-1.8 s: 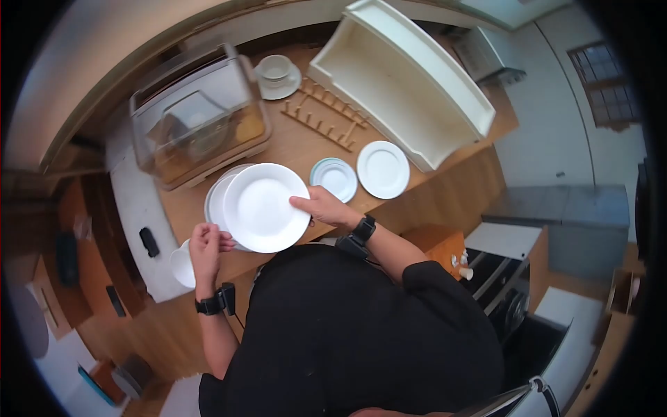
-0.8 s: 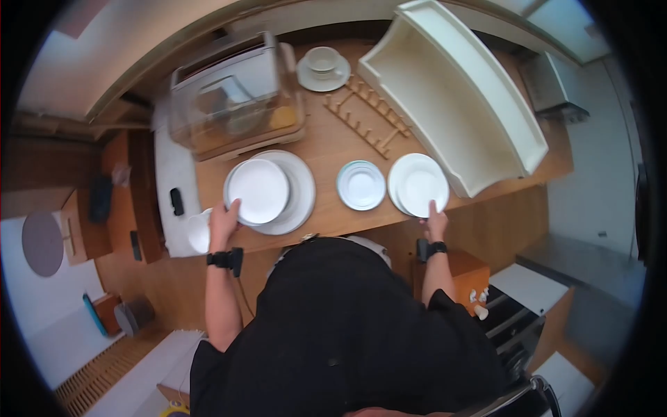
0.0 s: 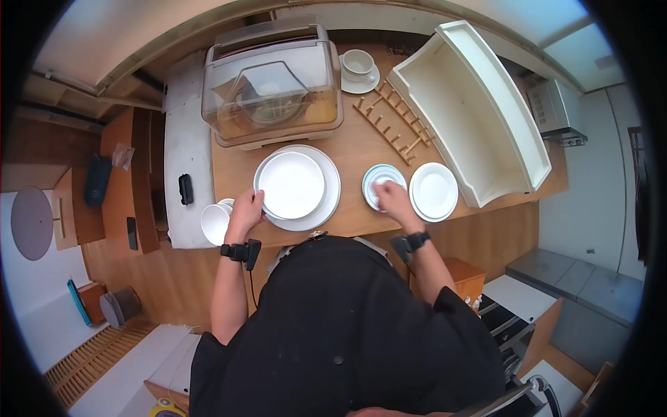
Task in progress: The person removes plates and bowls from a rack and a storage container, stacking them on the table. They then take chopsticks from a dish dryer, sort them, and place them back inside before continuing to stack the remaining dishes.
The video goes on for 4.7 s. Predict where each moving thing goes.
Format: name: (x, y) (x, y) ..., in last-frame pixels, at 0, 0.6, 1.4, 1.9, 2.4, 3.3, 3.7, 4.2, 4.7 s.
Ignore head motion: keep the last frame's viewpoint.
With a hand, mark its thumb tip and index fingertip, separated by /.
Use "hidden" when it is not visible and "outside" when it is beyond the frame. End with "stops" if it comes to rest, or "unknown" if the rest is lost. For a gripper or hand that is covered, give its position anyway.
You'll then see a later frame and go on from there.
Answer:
shallow white dish: (292, 185) (297, 187) (296, 184) (353, 184) (438, 195) (440, 192) (440, 192) hidden hidden
pale blue wide bowl: (290, 188) (296, 190) (284, 188) (296, 187) (339, 175) (344, 186) (403, 192) (437, 197) (440, 192)
left hand: (262, 190)/(265, 199) (262, 191)/(264, 201) (264, 194)/(269, 201) (274, 192)/(279, 196) (317, 177)/(321, 183) (322, 184)/(324, 190) (292, 182)/(294, 193) (274, 189)/(274, 198) (275, 191)/(277, 203)
right hand: (374, 183)/(379, 197) (321, 188)/(329, 203) (323, 185)/(325, 184) (381, 188)/(383, 186) (447, 207)/(445, 207) (393, 195)/(387, 202) (421, 200)/(415, 198) (446, 211)/(442, 210) (450, 208)/(436, 222)

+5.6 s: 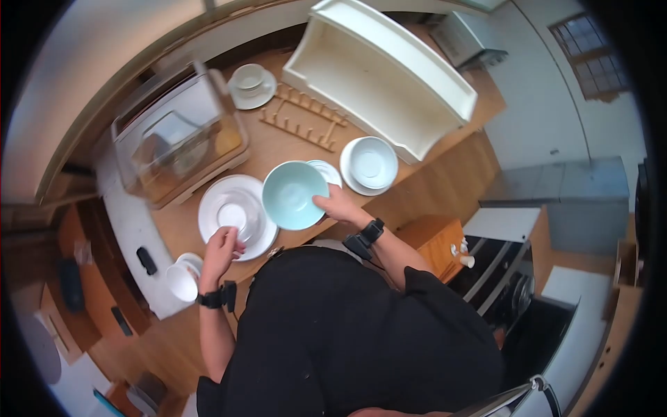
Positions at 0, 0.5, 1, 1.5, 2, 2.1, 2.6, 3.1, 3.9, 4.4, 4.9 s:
teal bowl: (295, 195) (382, 162) stops
stack of white patterned bowls: (184, 279) (184, 279) (184, 279) (184, 279) (184, 279) (187, 280) (185, 279) (212, 239) (389, 162) (384, 163) (387, 168)
left hand: (234, 229)/(240, 233) (222, 235)/(220, 244) (223, 231)/(222, 240) (219, 232)/(220, 242) (162, 281)/(156, 283) (173, 286)/(163, 286) (184, 285)/(186, 275) (204, 249)/(204, 225) (386, 159)/(383, 152) (377, 157)/(368, 152) (379, 156)/(360, 155)
right hand: (316, 197)/(308, 190) (390, 175)/(386, 170) (389, 171)/(390, 178) (345, 177)/(352, 179) (213, 260)/(224, 255) (199, 266)/(211, 259) (187, 277)/(185, 258) (229, 235)/(224, 205) (407, 164)/(394, 153) (403, 162)/(393, 156) (402, 160)/(395, 160)

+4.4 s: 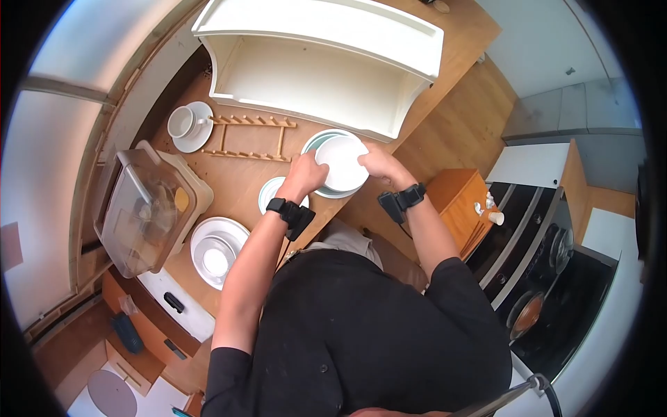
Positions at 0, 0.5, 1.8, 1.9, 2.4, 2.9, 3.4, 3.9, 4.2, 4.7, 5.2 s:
stack of white patterned bowls: (341, 164) (349, 165) (364, 156) (364, 157) (364, 157) (360, 160) (361, 158) (365, 154) (361, 156) stops
stack of small blue-rimmed saucers: (280, 198) (280, 198) (287, 199) (287, 198) (287, 194) (278, 199) (227, 254) (214, 268) (213, 268) (215, 265) (216, 263)
left hand: (322, 167)/(316, 158) (317, 171)/(305, 168) (273, 212)/(268, 213) (273, 210)/(267, 209) (273, 209)/(272, 204) (267, 210)/(265, 203) (216, 270)/(210, 256) (207, 284)/(203, 275) (202, 281)/(196, 277) (204, 279)/(198, 276) (205, 279)/(205, 275)
right hand: (360, 159)/(348, 152) (357, 157)/(352, 156) (372, 159)/(370, 152) (372, 162)/(370, 154) (368, 165)/(367, 156) (361, 168)/(361, 162) (362, 166)/(362, 160) (366, 164)/(366, 157) (366, 171)/(367, 165) (364, 179)/(363, 182) (363, 181)/(358, 187)

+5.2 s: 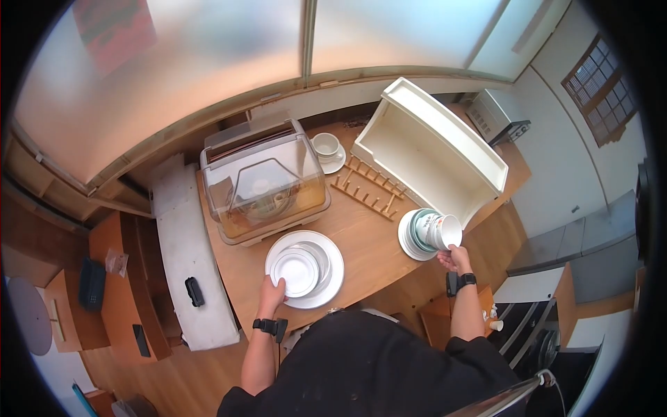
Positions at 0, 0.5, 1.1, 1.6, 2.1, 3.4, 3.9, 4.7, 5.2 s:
white rimmed plate: (422, 234) (422, 234) (422, 234) (420, 232) (419, 234) (422, 185) hidden hidden (396, 169)
white plate with thin rim line: hidden hidden hidden (429, 228) (426, 229) (439, 172) hidden hidden hidden
pale blue wide bowl: (428, 230) (428, 230) (428, 230) (427, 231) (425, 232) (429, 183) (424, 177) hidden hidden
teal bowl: (432, 229) (432, 229) (432, 229) (431, 232) (428, 232) (433, 182) (427, 174) (408, 172) (406, 157)
stack of white patterned bowls: (447, 231) (446, 232) (443, 235) (443, 236) (443, 237) (448, 184) (443, 177) (420, 170) (404, 152)
left hand: (282, 279)/(278, 277) (279, 278)/(269, 279) (384, 242)/(373, 236) (424, 228)/(400, 222) (427, 226)/(413, 215) (438, 168)/(421, 168) (440, 153)/(422, 156) (418, 143)/(404, 146) (400, 126)/(389, 132)
right hand: (449, 245)/(443, 249) (452, 234)/(445, 245) (463, 227)/(444, 229) (460, 227)/(444, 229) (462, 229)/(442, 227) (469, 170)/(448, 172) (462, 168)/(445, 170) (438, 165)/(428, 165) (424, 147)/(416, 149)

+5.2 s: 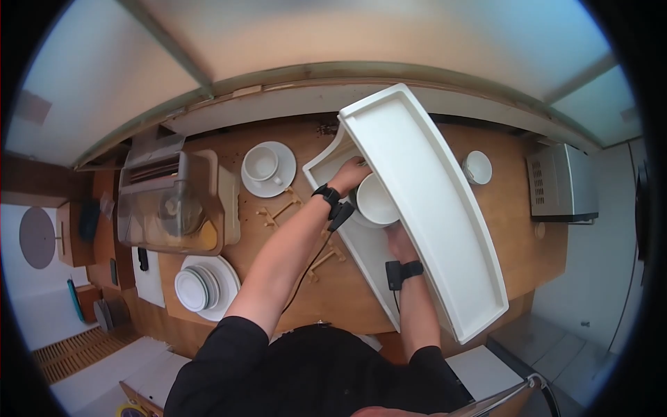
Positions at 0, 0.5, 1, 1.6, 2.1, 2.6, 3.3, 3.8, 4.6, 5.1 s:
teal bowl: (377, 208) (376, 189) stops
stack of small blue-rimmed saucers: (193, 289) (193, 289) (193, 289) (192, 292) (203, 289) (200, 297) (270, 328) (395, 281) (418, 244) (418, 246)
small white patterned plate: (201, 287) (201, 287) (201, 287) (199, 289) (206, 288) (199, 295) (268, 323) (391, 278) (414, 246) (413, 248)
left hand: (378, 165)/(368, 162) (350, 193)/(339, 185) (207, 315)/(211, 307) (182, 292)/(181, 285) (193, 285)/(190, 281) (190, 295)/(184, 288) (249, 326)/(250, 309) (231, 305)/(233, 299) (205, 306)/(198, 305) (192, 295)/(194, 291)
right hand: (405, 209)/(399, 201) (411, 221)/(409, 215) (298, 308)/(299, 302) (195, 294)/(212, 278) (201, 291)/(213, 274) (200, 299)/(210, 281) (279, 330)/(292, 305) (400, 284)/(410, 268) (425, 244)/(428, 242) (388, 277)/(390, 275)

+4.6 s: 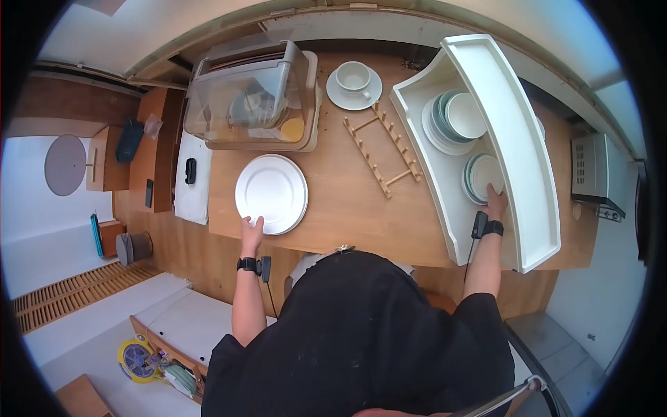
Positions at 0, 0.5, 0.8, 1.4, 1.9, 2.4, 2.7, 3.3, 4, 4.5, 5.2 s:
stack of small blue-rimmed saucers: (486, 178) (486, 180) (486, 180) (486, 180) (486, 180) (486, 180) (483, 180) (473, 169) (487, 195) stops
small white patterned plate: (482, 180) (480, 182) (480, 182) (480, 182) (480, 182) (480, 182) (478, 182) (469, 171) (483, 194) stops
stack of large white plates: (272, 194) (275, 194) (277, 193) (288, 203) (311, 214) (350, 209) (366, 215) (399, 199) (425, 189) (443, 187) (468, 194)
left hand: (260, 218)/(250, 218) (246, 206)/(247, 204) (249, 203)/(249, 195) (259, 217)/(259, 201) (280, 229)/(282, 214) (323, 225)/(325, 209) (341, 227)/(341, 207) (379, 208)/(377, 190) (407, 189)/(406, 175) (428, 185)/(428, 174) (463, 187)/(462, 182)
right hand: (490, 182)/(491, 183) (461, 200)/(462, 200) (310, 217)/(318, 212) (306, 219)/(316, 207) (334, 243)/(346, 219) (415, 231)/(415, 222) (487, 188)/(482, 195) (485, 181)/(484, 177) (500, 203)/(498, 195) (506, 212)/(502, 202) (494, 204)/(500, 200)

